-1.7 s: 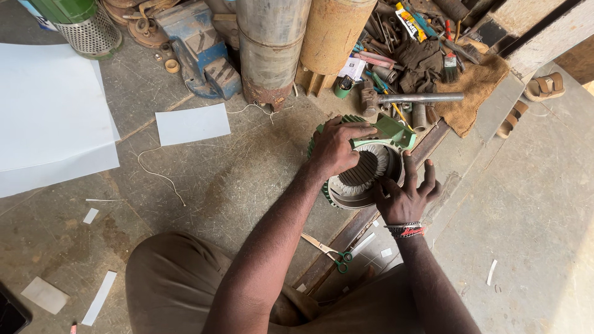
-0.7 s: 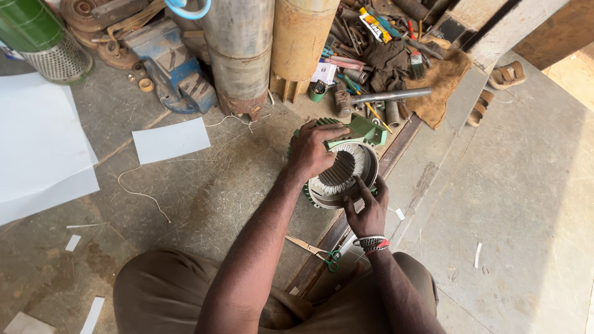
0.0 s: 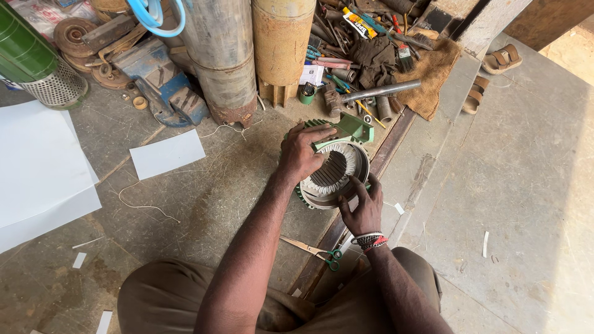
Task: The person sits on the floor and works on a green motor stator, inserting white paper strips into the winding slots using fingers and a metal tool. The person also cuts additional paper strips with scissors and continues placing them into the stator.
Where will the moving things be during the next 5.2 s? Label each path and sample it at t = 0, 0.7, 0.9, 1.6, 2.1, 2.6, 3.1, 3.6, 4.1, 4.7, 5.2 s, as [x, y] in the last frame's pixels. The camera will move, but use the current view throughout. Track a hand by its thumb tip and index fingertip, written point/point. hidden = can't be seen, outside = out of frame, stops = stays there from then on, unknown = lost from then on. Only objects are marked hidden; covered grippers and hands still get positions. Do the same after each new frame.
green motor stator: [329, 164] [325, 168] [324, 167] [313, 164] [303, 174] [289, 187] [285, 210] [284, 208] [283, 199] [285, 191] [281, 195]
left hand: [328, 156]/[334, 131] [304, 161]/[323, 135] [307, 162]/[321, 136] [297, 164]/[288, 138] [272, 149]/[266, 138] [245, 179]/[244, 172] [232, 220]/[244, 216] [234, 220]/[247, 223] [229, 211]/[239, 214] [262, 203]/[236, 179] [246, 190]/[234, 168]
right hand: [342, 198]/[354, 177] [347, 182]/[360, 167] [354, 183]/[382, 185] [327, 194]/[336, 169] [318, 194]/[323, 187] [322, 199]/[323, 176] [330, 201]/[322, 177] [326, 183]/[316, 167] [322, 170]/[310, 157] [323, 158]/[309, 149] [327, 171]/[316, 172]

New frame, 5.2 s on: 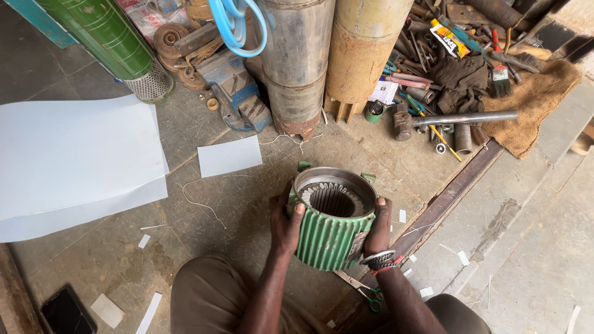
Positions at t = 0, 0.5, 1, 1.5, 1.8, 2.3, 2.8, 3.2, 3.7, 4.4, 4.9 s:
green motor stator: [331, 217] [314, 217] [325, 206] [328, 198] [324, 198] [318, 189] [316, 186] [313, 183] [308, 177] stops
left hand: [297, 209]/[288, 181] [307, 168]/[299, 188] [346, 159]/[325, 172] [314, 193]/[298, 178] [314, 169]/[310, 160] [311, 145]/[300, 128] [331, 228]/[320, 161] [313, 207]/[319, 146] [292, 185]/[305, 132] [296, 180]/[306, 128] [320, 165]/[302, 129]
right hand: [385, 201]/[372, 198] [371, 228]/[356, 229] [376, 221]/[344, 214] [373, 204]/[365, 213] [347, 242]/[341, 232] [334, 231]/[330, 224] [325, 220]/[325, 210] [326, 221]/[328, 213] [322, 218]/[320, 210] [317, 231]/[314, 203] [317, 233]/[314, 203]

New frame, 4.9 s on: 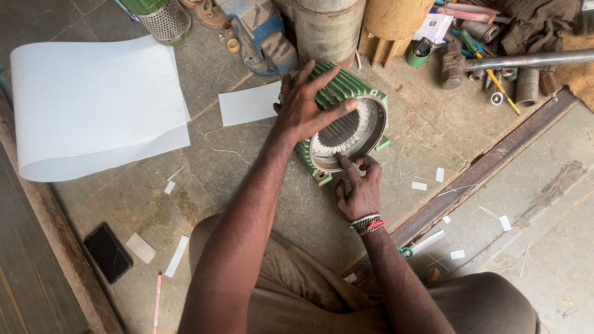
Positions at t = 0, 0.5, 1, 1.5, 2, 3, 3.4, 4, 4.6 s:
green motor stator: [338, 122] [338, 122] [337, 121] [339, 119] [339, 119] [337, 121] [337, 121] [342, 124] [350, 138]
left hand: [352, 111]/[333, 70] [354, 101]/[336, 71] [355, 100]/[340, 69] [358, 98]/[342, 67] [354, 95]/[340, 67] [348, 96]/[332, 67] [350, 95]/[334, 67] [359, 112]/[342, 81] [349, 127]/[319, 80]
right hand: [343, 188]/[342, 155] [343, 191]/[341, 155] [350, 188]/[350, 152] [350, 187]/[354, 147] [350, 187]/[352, 148] [347, 189]/[346, 153] [347, 188]/[346, 153] [361, 174]/[366, 142] [378, 177]/[401, 140]

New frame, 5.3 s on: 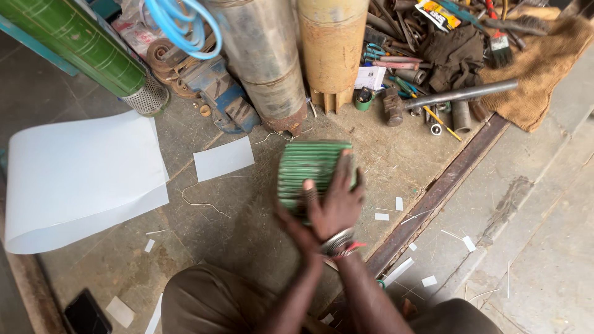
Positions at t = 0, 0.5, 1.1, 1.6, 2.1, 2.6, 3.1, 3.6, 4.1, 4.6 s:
green motor stator: [316, 181] [350, 154] [352, 154] [354, 154] [352, 153] [349, 155] stops
creased white paper strip: hidden hidden [338, 188] [336, 191] [300, 251] stops
creased white paper strip: hidden hidden hidden hidden hidden [349, 194] [346, 201] [314, 235] [319, 290] [313, 308]
left hand: [301, 200]/[274, 191] [336, 205]/[336, 196] [349, 194]/[348, 189] [352, 197]/[344, 197] [302, 235]/[297, 217] [352, 200]/[348, 196] [348, 208]/[339, 212] [289, 261]/[289, 260] [303, 304]/[304, 311] [294, 317]/[291, 324]
right hand: [307, 181]/[349, 151] [368, 121]/[377, 87] [369, 122]/[377, 94] [371, 121]/[379, 94] [369, 119]/[377, 93] [368, 124]/[377, 97] [369, 122]/[377, 97] [316, 243]/[322, 227] [326, 278]/[319, 283] [343, 282]/[337, 287]

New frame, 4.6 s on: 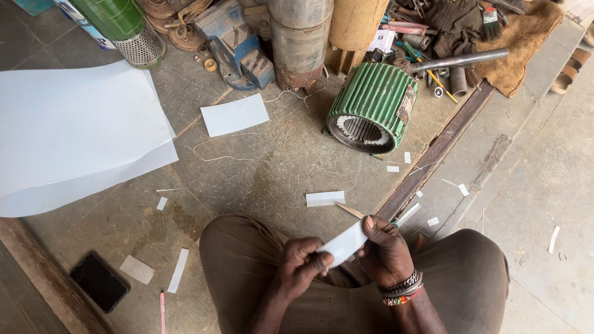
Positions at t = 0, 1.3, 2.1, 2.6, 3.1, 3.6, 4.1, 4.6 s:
green-handled scissors: [366, 219] [375, 222] [381, 224] [383, 236] [377, 261] [374, 268] [373, 264] [376, 263]
creased white paper strip: [343, 245] [310, 191] [317, 209] [319, 194] [331, 185] [339, 192] [340, 194] [352, 205]
left hand: [328, 253]/[323, 261] [327, 206]/[310, 171] [307, 200]/[302, 192] [319, 182]/[321, 167] [345, 200]/[333, 162] [356, 212]/[344, 161] [360, 213]/[348, 161] [369, 228]/[358, 172]
right hand: [369, 221]/[364, 226] [389, 231]/[387, 219] [391, 241]/[392, 232] [372, 276]/[374, 257] [371, 311]/[379, 270] [370, 319]/[374, 275] [368, 312]/[364, 281] [367, 304]/[367, 278]

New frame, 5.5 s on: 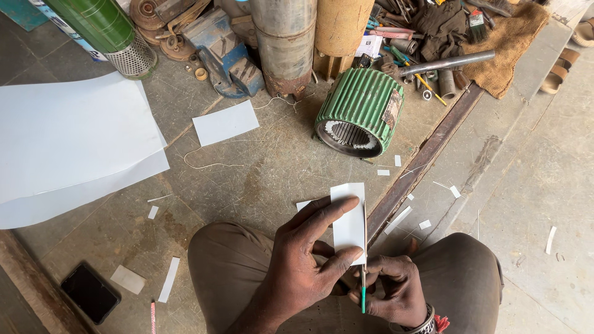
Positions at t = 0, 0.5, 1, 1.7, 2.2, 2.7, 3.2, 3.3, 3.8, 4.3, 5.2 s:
green-handled scissors: [365, 255] [371, 252] [382, 256] [408, 236] [424, 221] [403, 226] [384, 237] [383, 236] [371, 243] [340, 243] [289, 220]
creased white paper strip: [305, 205] [305, 205] [305, 205] [324, 209] [330, 210] [339, 190] [334, 193] [336, 196] [334, 196] [326, 206] [334, 246]
creased white paper strip: [349, 224] [354, 230] [330, 219] [347, 214] [372, 235] stops
left hand: [360, 251]/[353, 198] [369, 260]/[364, 209] [357, 240]/[350, 196] [359, 227]/[355, 197] [328, 218]/[320, 195] [341, 205]/[337, 175] [343, 209]/[329, 163] [345, 212]/[326, 160] [340, 207]/[311, 154] [330, 212]/[325, 209] [332, 238]/[314, 206]
right hand: [351, 298]/[355, 275] [358, 294]/[364, 277] [375, 307]/[372, 271] [385, 264]/[388, 254] [403, 251]/[403, 240] [381, 265]/[384, 249] [369, 280]/[371, 260] [367, 279]/[369, 260] [357, 278]/[359, 261] [348, 242]/[350, 243] [339, 276]/[335, 266]

